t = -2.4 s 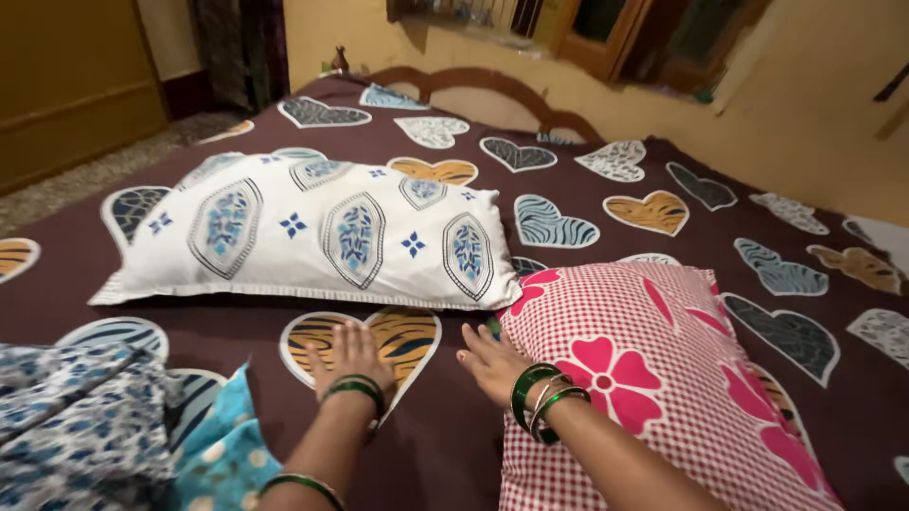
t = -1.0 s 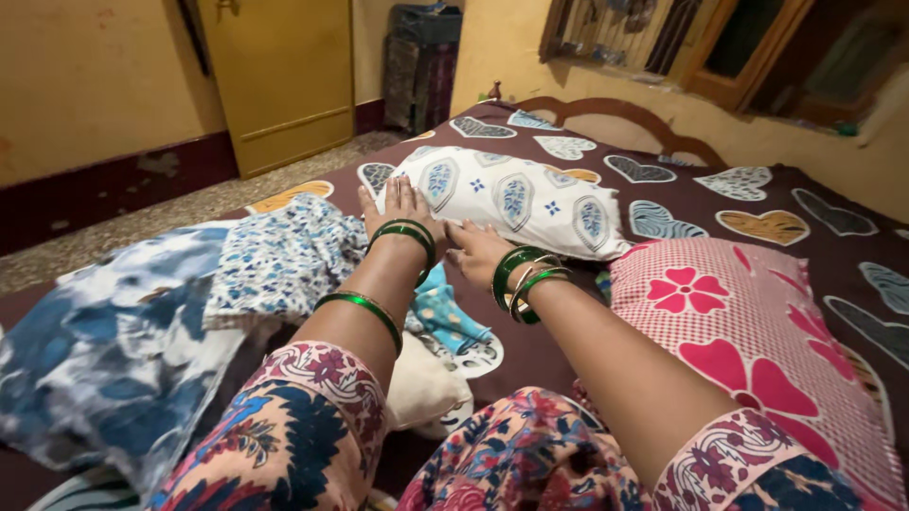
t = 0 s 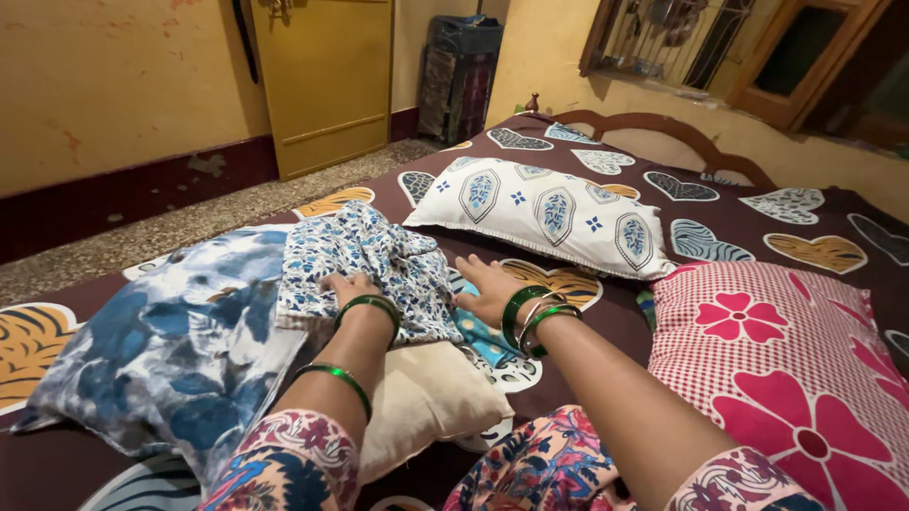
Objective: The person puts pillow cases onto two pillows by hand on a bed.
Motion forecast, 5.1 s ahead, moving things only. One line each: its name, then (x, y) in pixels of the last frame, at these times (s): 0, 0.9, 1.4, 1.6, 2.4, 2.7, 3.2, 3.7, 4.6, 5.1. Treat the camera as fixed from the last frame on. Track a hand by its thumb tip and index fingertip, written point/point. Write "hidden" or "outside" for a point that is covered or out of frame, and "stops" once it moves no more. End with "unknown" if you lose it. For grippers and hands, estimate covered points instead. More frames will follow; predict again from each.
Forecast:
white pillowcase with blue floral and medallion print: (366, 273) (529, 258) (542, 274) (547, 265) (629, 211) (604, 238) (587, 297) (581, 267) (559, 310) (549, 308)
left hand: (380, 326)/(377, 308) (496, 209)/(492, 192) (484, 157)/(479, 150) (477, 141)/(482, 128) (640, 125)/(642, 114) (573, 102)/(569, 108) (662, 197)/(647, 173) (583, 139)/(581, 116) (522, 261)/(499, 253) (582, 240)/(563, 238)
right hand: (457, 301)/(460, 259) (595, 207)/(591, 197) (654, 275)/(646, 262) (700, 269)/(697, 262) (645, 232)/(646, 212) (690, 232)/(682, 225) (663, 184)/(666, 174) (665, 237)/(649, 236) (646, 242)/(635, 239) (635, 274)/(628, 265)

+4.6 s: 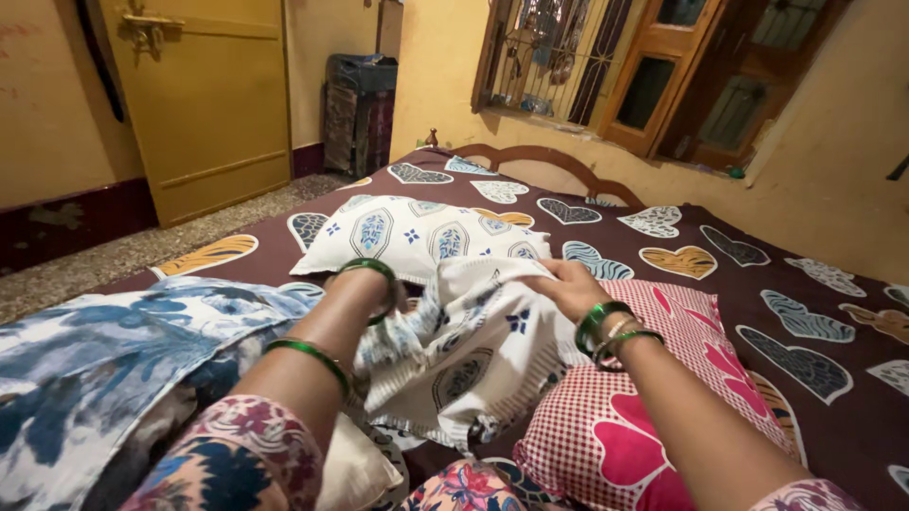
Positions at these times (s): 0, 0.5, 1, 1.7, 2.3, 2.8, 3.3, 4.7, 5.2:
white pillowcase with blue floral and medallion print: (466, 348) (455, 347) (497, 343) (494, 347) (512, 345) (514, 335) (508, 339) (507, 342) (500, 350)
left hand: (414, 308)/(393, 301) (467, 283)/(450, 282) (485, 315)/(477, 293) (538, 252)/(519, 253) (500, 250)/(496, 233) (519, 250)/(502, 252) (505, 264)/(490, 255) (520, 267)/(516, 247) (505, 272)/(493, 256)
right hand: (526, 280)/(518, 277) (521, 311)/(516, 302) (550, 241)/(539, 239) (561, 223)/(532, 230) (539, 270)/(545, 255) (519, 257)/(531, 237) (538, 259)/(536, 234) (546, 244)/(546, 223) (535, 279)/(529, 249)

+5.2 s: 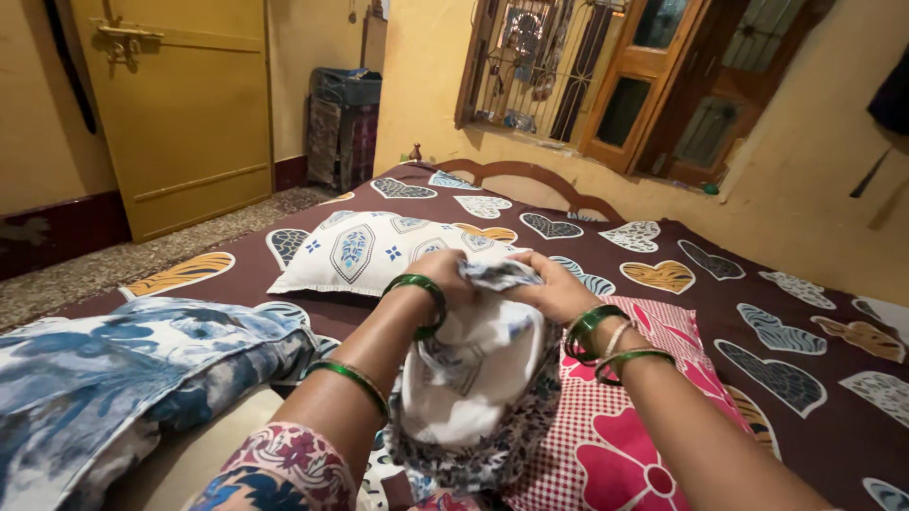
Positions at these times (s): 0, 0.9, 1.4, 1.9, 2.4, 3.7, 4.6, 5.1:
white pillowcase with blue floral and medallion print: (476, 369) (471, 365) (476, 364) (471, 364) (470, 365) (491, 336) (500, 365) (492, 365)
left hand: (480, 289)/(467, 272) (474, 272)/(468, 273) (492, 264)/(492, 276) (482, 269)/(475, 270) (479, 277)/(472, 271) (466, 231)/(461, 229) (512, 290)/(492, 287) (477, 268)/(474, 265)
right hand: (509, 296)/(504, 265) (521, 289)/(515, 274) (505, 295)/(510, 293) (512, 300)/(504, 296) (517, 305)/(514, 293) (548, 290)/(543, 289) (527, 278)/(517, 284) (524, 311)/(524, 307)

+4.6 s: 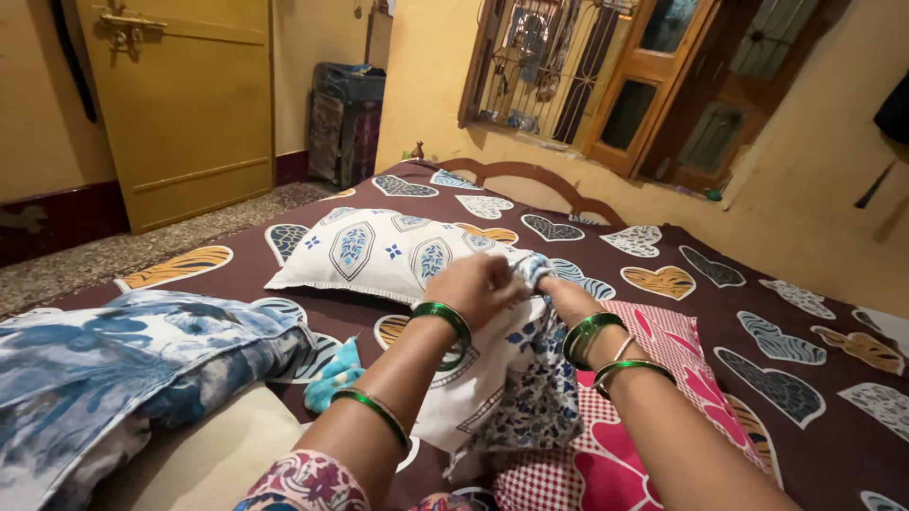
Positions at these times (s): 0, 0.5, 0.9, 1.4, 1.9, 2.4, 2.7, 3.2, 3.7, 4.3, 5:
white pillowcase with blue floral and medallion print: (504, 369) (496, 369) (504, 376) (515, 356) (499, 361) (503, 352) (477, 355) (483, 351) (428, 329) (443, 347) (461, 340)
left hand: (521, 294)/(500, 290) (485, 270)/(482, 266) (476, 272)/(478, 257) (459, 321)/(466, 320) (449, 254)/(447, 256) (507, 300)/(491, 291) (456, 265)/(459, 264) (458, 246)/(452, 260) (425, 238)/(416, 251) (476, 298)/(455, 283) (402, 233)/(393, 230)
right hand: (535, 281)/(524, 287) (530, 315)/(529, 311) (537, 285)/(530, 295) (552, 271)/(542, 278) (528, 303)/(523, 297) (531, 239)/(496, 249) (510, 299)/(511, 273) (537, 251)/(534, 243) (529, 265)/(529, 252) (526, 268)/(521, 262) (533, 267)/(530, 265)

